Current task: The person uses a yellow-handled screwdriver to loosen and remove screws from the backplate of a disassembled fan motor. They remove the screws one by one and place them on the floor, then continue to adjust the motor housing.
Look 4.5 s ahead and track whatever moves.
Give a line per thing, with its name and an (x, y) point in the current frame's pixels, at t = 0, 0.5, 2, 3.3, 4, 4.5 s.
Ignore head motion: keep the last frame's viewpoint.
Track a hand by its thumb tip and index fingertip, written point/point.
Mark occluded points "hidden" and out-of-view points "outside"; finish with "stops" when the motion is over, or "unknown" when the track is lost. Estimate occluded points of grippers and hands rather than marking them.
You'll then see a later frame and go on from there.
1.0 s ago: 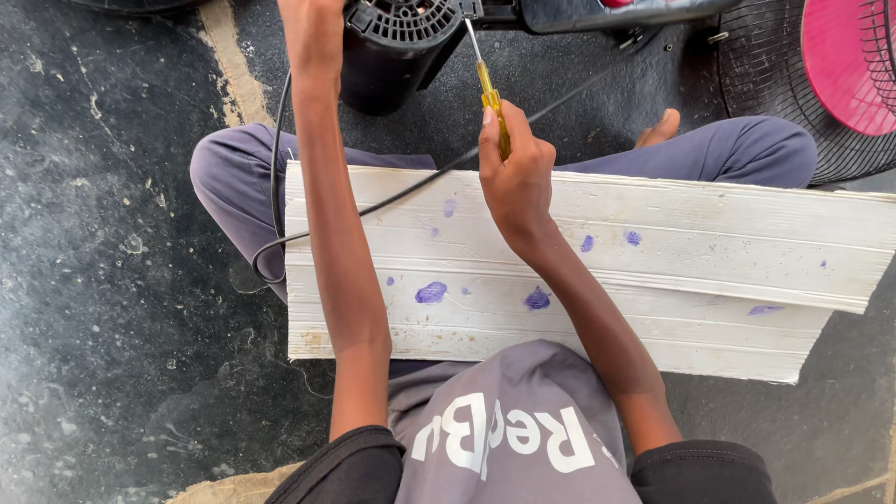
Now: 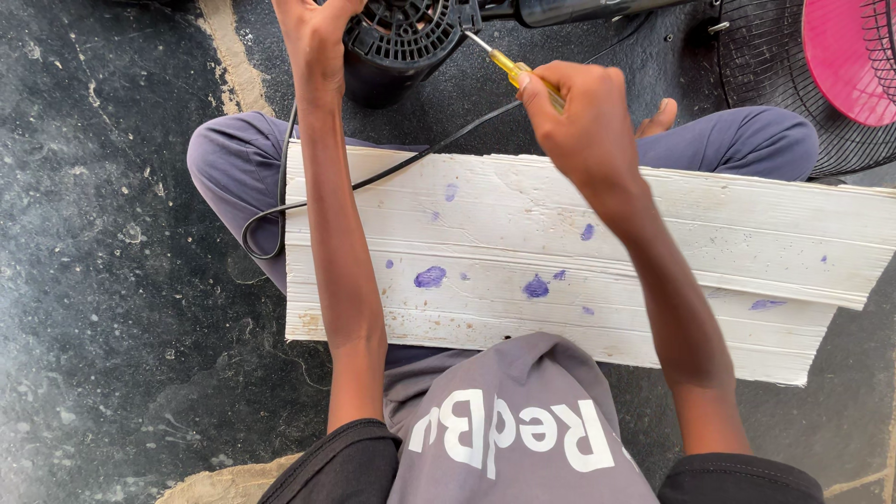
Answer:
yellow-handled screwdriver: (515, 71) (506, 78) (527, 51) (550, 50) outside outside
black fan motor housing: hidden hidden (390, 7) (398, 13) (413, 16) (417, 27)
right hand: (522, 74)/(523, 84) (531, 91)/(528, 98) (552, 58)/(555, 48) (538, 76)/(548, 86) (406, 114)/outside (411, 105)/(451, 6)

